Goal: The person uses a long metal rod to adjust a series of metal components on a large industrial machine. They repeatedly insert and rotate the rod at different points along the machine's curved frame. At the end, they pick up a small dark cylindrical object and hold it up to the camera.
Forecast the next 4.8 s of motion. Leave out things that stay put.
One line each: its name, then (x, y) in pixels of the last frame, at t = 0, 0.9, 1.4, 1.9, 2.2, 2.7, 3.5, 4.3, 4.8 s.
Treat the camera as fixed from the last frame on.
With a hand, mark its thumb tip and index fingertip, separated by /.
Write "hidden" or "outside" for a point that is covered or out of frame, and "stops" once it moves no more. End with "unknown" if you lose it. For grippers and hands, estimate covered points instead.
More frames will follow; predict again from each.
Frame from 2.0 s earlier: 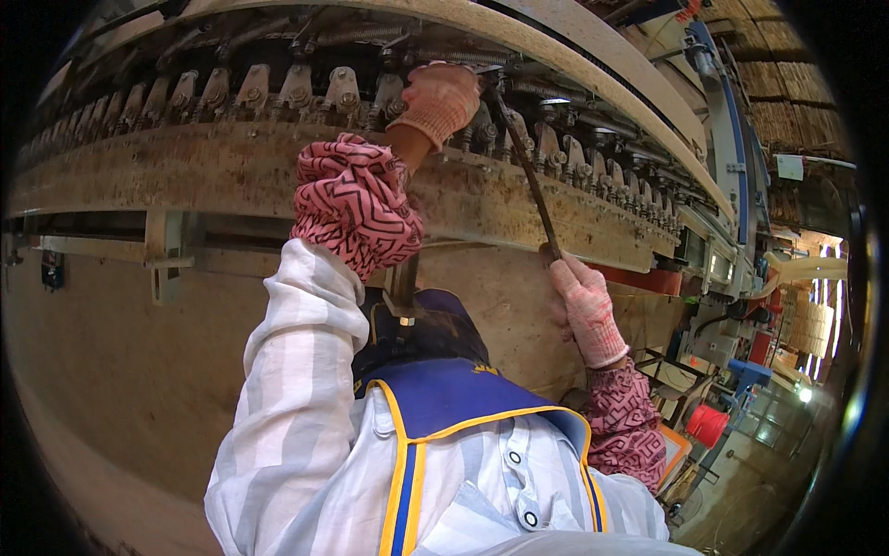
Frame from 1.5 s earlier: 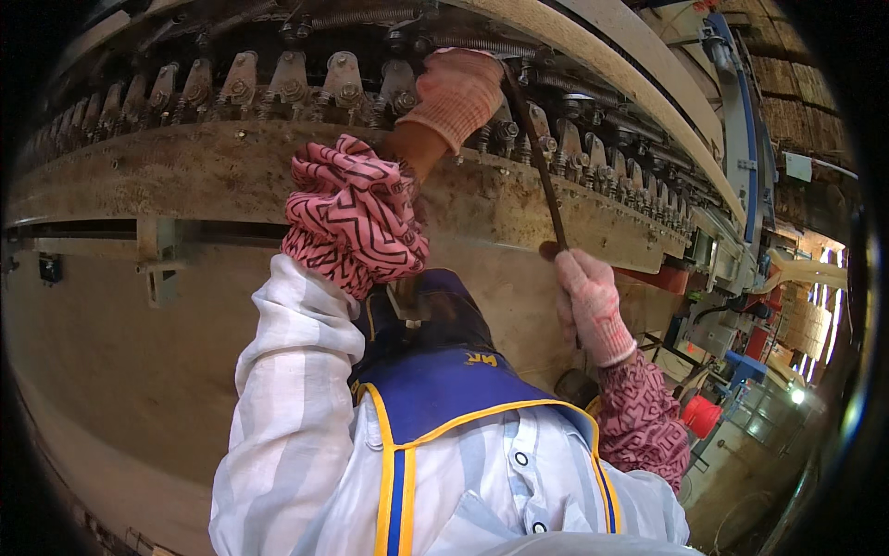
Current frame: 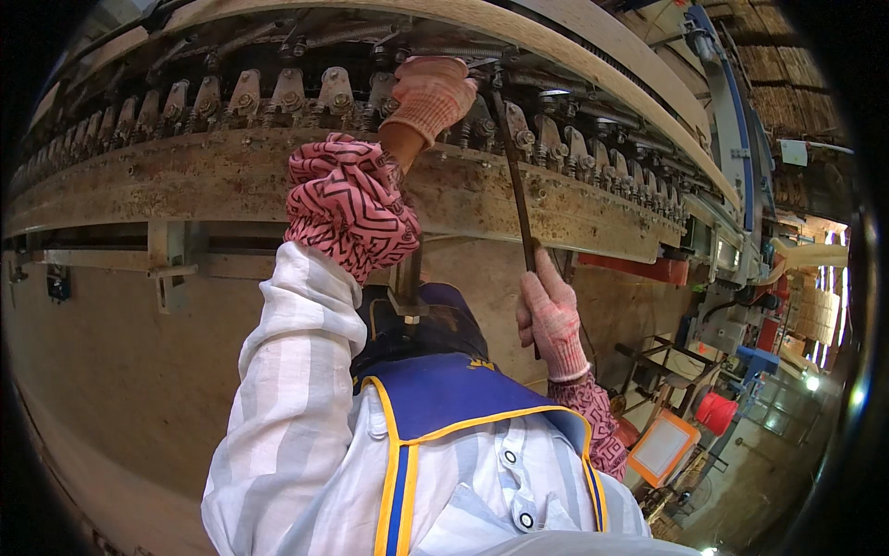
long flat metal rod: (521, 206) (523, 199) (529, 182) (522, 201) (526, 202) (533, 193) (532, 188) (514, 190) (515, 204)
left hand: (469, 80)/(446, 73) (469, 75)/(445, 71) (464, 93)/(439, 94) (464, 90)/(437, 81) (467, 84)/(448, 77) (465, 78)/(443, 79) (469, 80)/(439, 81) (464, 65)/(440, 60) (451, 82)/(435, 79)
right hand: (530, 277)/(535, 252) (531, 262)/(538, 235) (547, 253)/(549, 232) (534, 267)/(535, 244) (534, 263)/(538, 239) (549, 253)/(552, 233) (549, 260)/(551, 235) (521, 242)/(520, 225) (518, 248)/(527, 226)

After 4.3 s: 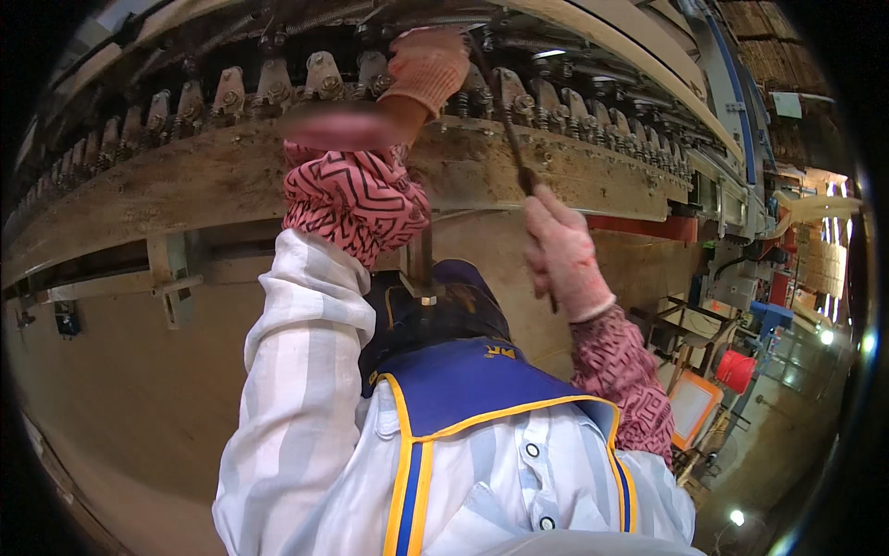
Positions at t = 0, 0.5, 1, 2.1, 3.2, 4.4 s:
long flat metal rod: (518, 160) (521, 173) (537, 163) (525, 172) (527, 176) (517, 223)
left hand: (452, 41)/(426, 38) (440, 58)/(423, 58) (455, 48)/(426, 53) (449, 53)/(431, 68) (453, 53)/(430, 54) (445, 285)/(422, 252)
right hand: (532, 211)/(527, 195) (529, 218)/(534, 196) (558, 214)/(558, 194) (540, 232)/(540, 209) (537, 210)/(539, 229) (523, 287)/(529, 256)

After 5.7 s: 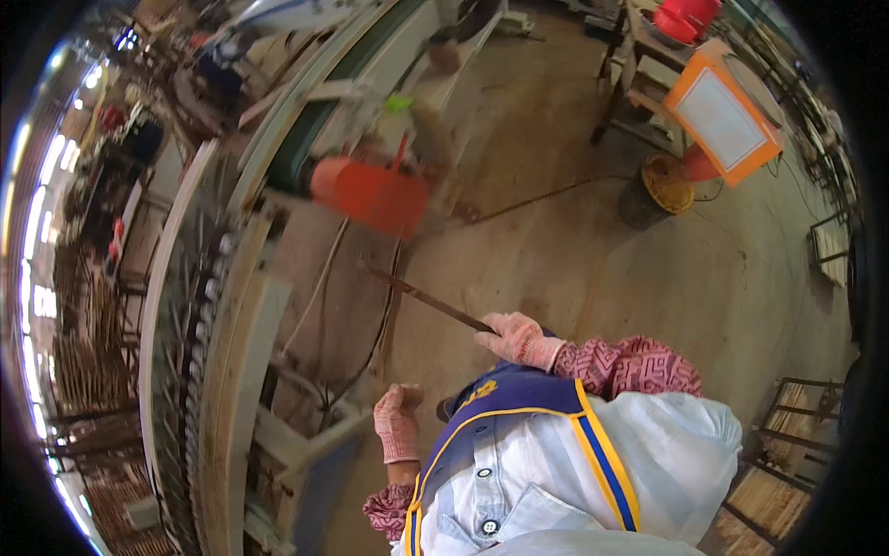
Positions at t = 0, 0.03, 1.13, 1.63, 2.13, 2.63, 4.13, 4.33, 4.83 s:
long flat metal rod: (447, 309) (461, 300) (637, 49) hidden hidden hidden hidden hidden hidden
small cylindrical can with dark interior: (443, 56) (443, 56) (443, 56) (443, 56) (443, 56) (469, 52) (511, 174) (504, 257) (422, 424)
left hand: (392, 385)/(407, 383) (403, 363)/(418, 362) (554, 72)/(548, 72) (567, 59)/(559, 63) (529, 50)/(504, 49) (484, 49)/(448, 46) (515, 151)/(493, 179) (506, 224)/(490, 277) (415, 395)/(399, 439)
right hand: (479, 338)/(483, 329) (496, 318)/(500, 309) (630, 63)/(633, 68) (662, 26)/(671, 32) (600, 57)/(596, 54) (552, 43)/(549, 44) (516, 153)/(502, 152) (507, 222)/(494, 227) (403, 419)/(399, 426)

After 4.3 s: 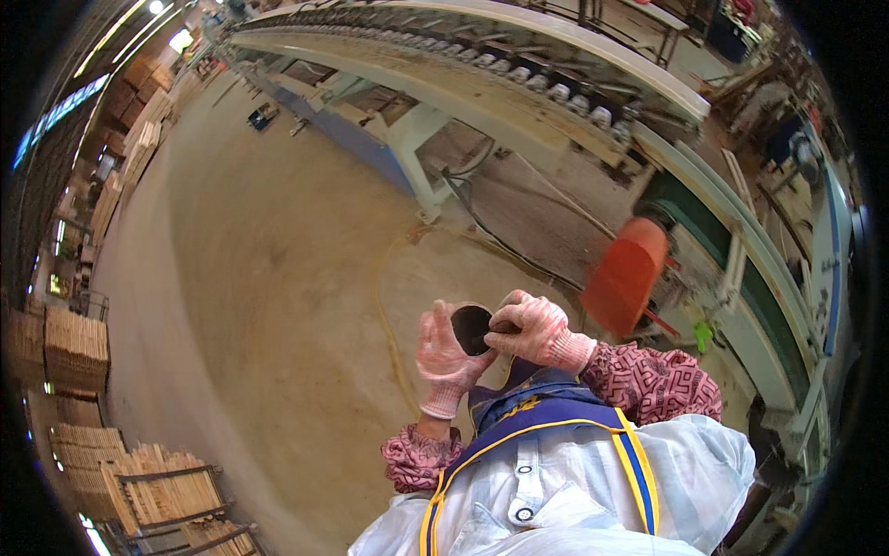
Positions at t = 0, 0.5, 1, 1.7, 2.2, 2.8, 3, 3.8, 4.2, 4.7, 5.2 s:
small cylindrical can with dark interior: (469, 331) (340, 188) (337, 88) (359, 44) (354, 36) (355, 36) (356, 34) (358, 32) stops
dark-handled bristle brush: hidden hidden hidden (418, 23) (436, 29) (425, 30) (396, 28) (377, 51) (376, 50) (374, 48) (388, 29)
left hand: (502, 347)/(446, 302) (372, 205)/(340, 181) (356, 116)/(341, 71) (374, 66)/(360, 30) (366, 60)/(356, 23) (365, 60)/(359, 26) (367, 59)/(357, 25) (373, 56)/(361, 18) stops
right hand: (495, 341)/(499, 328) (352, 185)/(349, 182) (351, 107)/(352, 101) (424, 20)/(429, 16) (438, 33)/(438, 25) (425, 37)/(425, 29) (393, 32)/(397, 23) (370, 53)/(379, 50) (370, 49)/(379, 49) (368, 50)/(376, 47) (392, 22)/(399, 20)

